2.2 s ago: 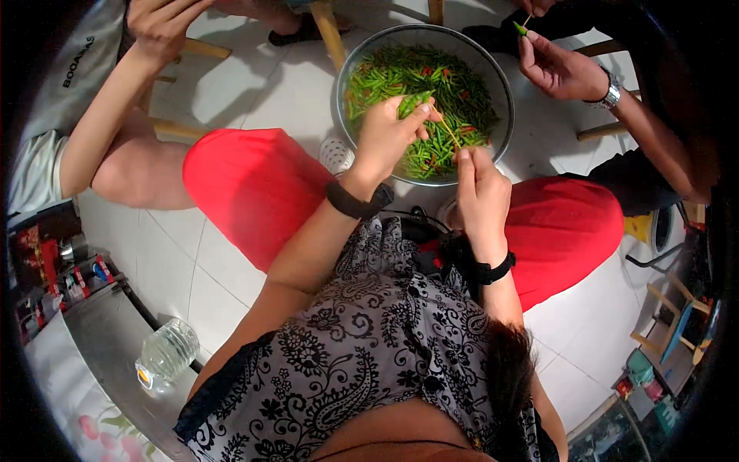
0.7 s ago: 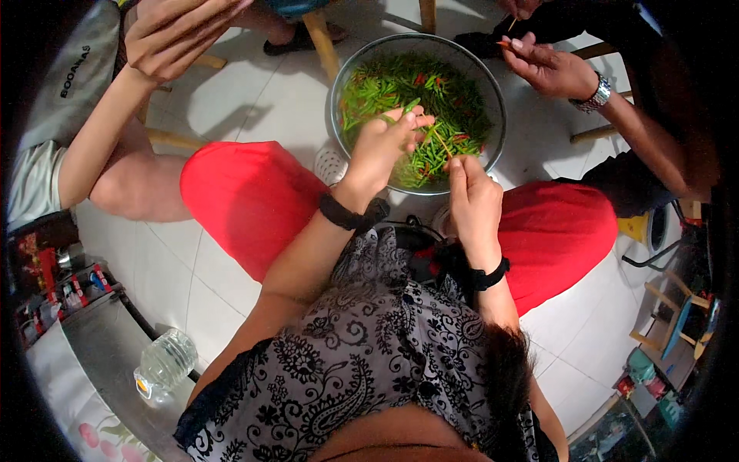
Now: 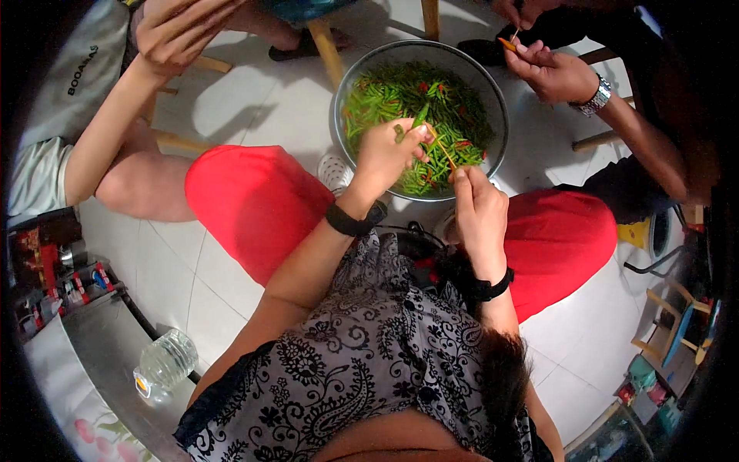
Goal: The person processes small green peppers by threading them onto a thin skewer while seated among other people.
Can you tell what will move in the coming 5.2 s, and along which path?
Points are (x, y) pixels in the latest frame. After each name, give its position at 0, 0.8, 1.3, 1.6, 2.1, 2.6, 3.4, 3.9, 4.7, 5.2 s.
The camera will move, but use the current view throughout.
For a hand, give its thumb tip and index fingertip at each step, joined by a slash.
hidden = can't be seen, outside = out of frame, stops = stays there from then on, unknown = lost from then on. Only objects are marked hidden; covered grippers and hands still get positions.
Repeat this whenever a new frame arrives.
handful of small green peppers: (410, 125) (413, 126) (429, 148) (400, 140) (408, 134) (399, 130) (414, 134) (418, 139) (413, 128) hidden
left hand: (426, 129)/(430, 133) (428, 128)/(433, 130) (442, 153)/(444, 147) (403, 121)/(416, 118) (411, 121)/(426, 116) (421, 126)/(420, 126) (427, 137)/(422, 128) (407, 131)/(419, 124) (415, 125)/(417, 122) (421, 130)/(417, 121)
right hand: (463, 171)/(461, 180) (469, 172)/(464, 180) (465, 168)/(463, 176) (471, 163)/(466, 171) (462, 166)/(461, 177) (464, 170)/(460, 179) (452, 186)/(460, 173) (472, 165)/(471, 172) (461, 168)/(462, 181) (464, 171)/(464, 178)

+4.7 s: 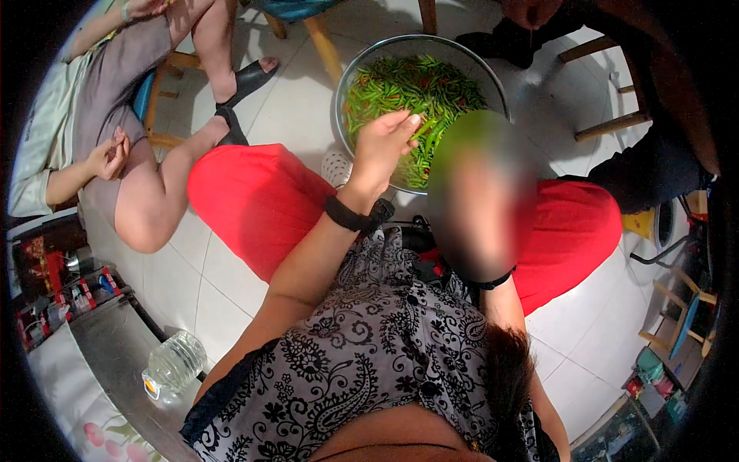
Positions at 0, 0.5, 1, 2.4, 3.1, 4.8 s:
left hand: (414, 120)/(416, 116) (420, 125)/(416, 115) (388, 109)/(399, 97) (401, 111)/(404, 107) (412, 118)/(408, 109) (435, 135)/(445, 144)

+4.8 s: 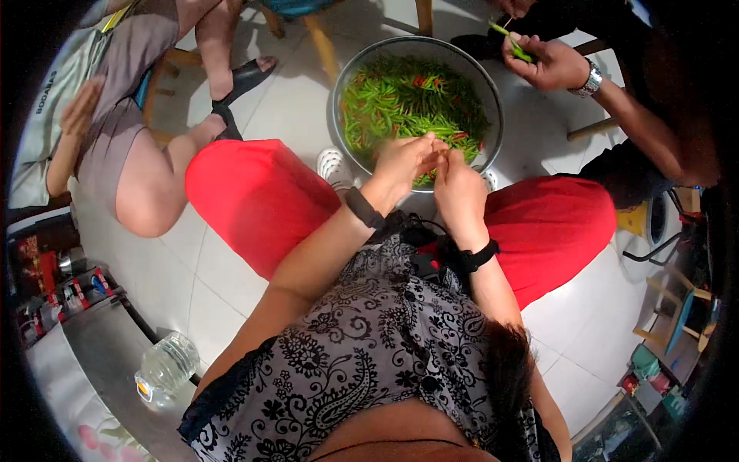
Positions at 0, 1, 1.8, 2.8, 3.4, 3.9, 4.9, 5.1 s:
thin wooden skewer: hidden (437, 133) (425, 134) (426, 132) (463, 124) (465, 115) (450, 123) (465, 120)
handful of small green peppers: hidden outside outside outside (406, 82) (430, 162) (402, 150) (411, 165)
brownish-red pepper: hidden hidden hidden outside (438, 76) (451, 155) (425, 119) (441, 137)
left hand: (430, 133)/(441, 142) outside outside outside (427, 55)/(424, 53) (446, 142)/(443, 141) (405, 124)/(407, 124) (421, 141)/(422, 140)
right hand: (442, 159)/(450, 163) (455, 163)/(455, 169) (447, 165)/(445, 167) (448, 162)/(445, 165) (478, 163)/(466, 166) (475, 153)/(462, 150) (466, 160)/(460, 148) (477, 162)/(468, 153)

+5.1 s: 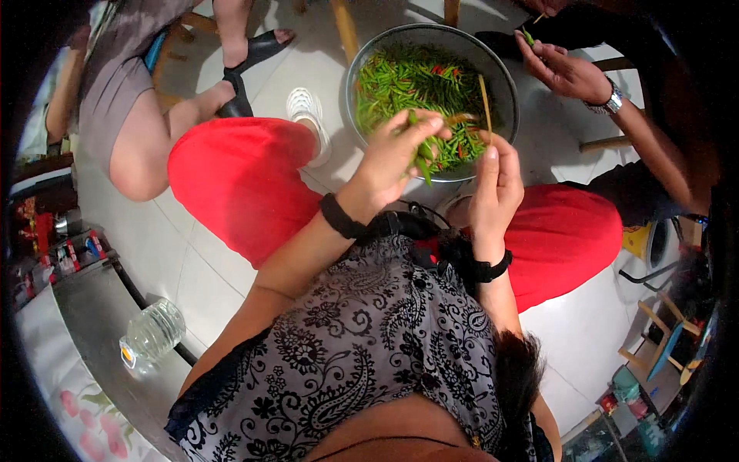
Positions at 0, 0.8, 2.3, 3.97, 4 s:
thin wooden skewer: (485, 105) (553, 108) (447, 142) (475, 106) (474, 105)
handful of small green peppers: (421, 144) (480, 171) (403, 149) (436, 158) (435, 158)
brownish-red pepper: (457, 119) (520, 142) (425, 115) (471, 124) (470, 124)
left hand: (436, 120)/(437, 120) (501, 139)/(511, 138) (423, 131)/(418, 119) (453, 150)/(451, 143) (452, 153)/(451, 143)
right hand: (492, 150)/(484, 140) (543, 149)/(534, 136) (471, 180)/(463, 178) (486, 146)/(469, 145) (485, 146)/(469, 145)

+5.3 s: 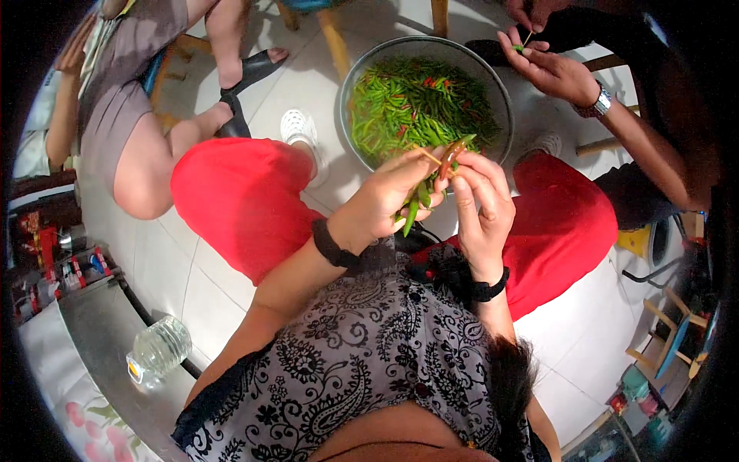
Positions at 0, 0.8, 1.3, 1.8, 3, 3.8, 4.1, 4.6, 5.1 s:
thin wooden skewer: (433, 158) (441, 151) (446, 149) (447, 148) (444, 147) (472, 125) (454, 118) (513, 126) (441, 148)
handful of small green peppers: (418, 201) (405, 168) (406, 166) (407, 154) (407, 165) (407, 166) (432, 178) (434, 188) (407, 166)
brownish-red pepper: (449, 161) (454, 165) (459, 165) (458, 161) (460, 162) (469, 158) (457, 155) (502, 152) (460, 164)
left hand: (429, 147)/(450, 160) (420, 141)/(417, 129) (425, 139)/(416, 126) (425, 138)/(416, 124) (423, 145)/(416, 129) (408, 126)/(422, 127) (436, 153)/(443, 146) (456, 183)/(460, 174) (413, 129)/(422, 134)
right hand: (459, 179)/(456, 169) (465, 178)/(459, 181) (472, 181)/(467, 180) (473, 176)/(466, 176) (472, 179)/(466, 179) (486, 168)/(470, 167) (473, 163)/(454, 164) (513, 170)/(496, 164) (465, 174)/(461, 173)

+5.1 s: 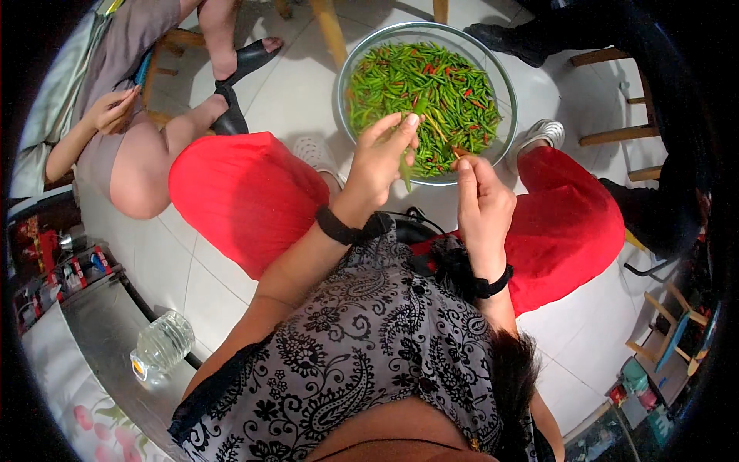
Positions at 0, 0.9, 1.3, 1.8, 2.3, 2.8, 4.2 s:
thin wooden skewer: (441, 136) (444, 140) (463, 116) (432, 130) (436, 136) (456, 129) (475, 121)
handful of small green peppers: (406, 155) (423, 152) (402, 147) (404, 147) (404, 153) (415, 156) (433, 197)
brownish-red pepper: (461, 152) (455, 155) (468, 148) (450, 152) (454, 155) (469, 144) (481, 137)
left hand: (413, 118)/(422, 122) (439, 150)/(438, 133) (408, 123)/(421, 119) (409, 121)/(412, 107) (417, 127)/(416, 123) (428, 125)/(435, 126) (459, 159)/(473, 178)
right hand: (466, 163)/(461, 162) (466, 157)/(461, 160) (483, 151)/(471, 153) (459, 161)/(456, 166) (458, 165)/(458, 170) (477, 156)/(472, 162) (482, 149)/(468, 147)

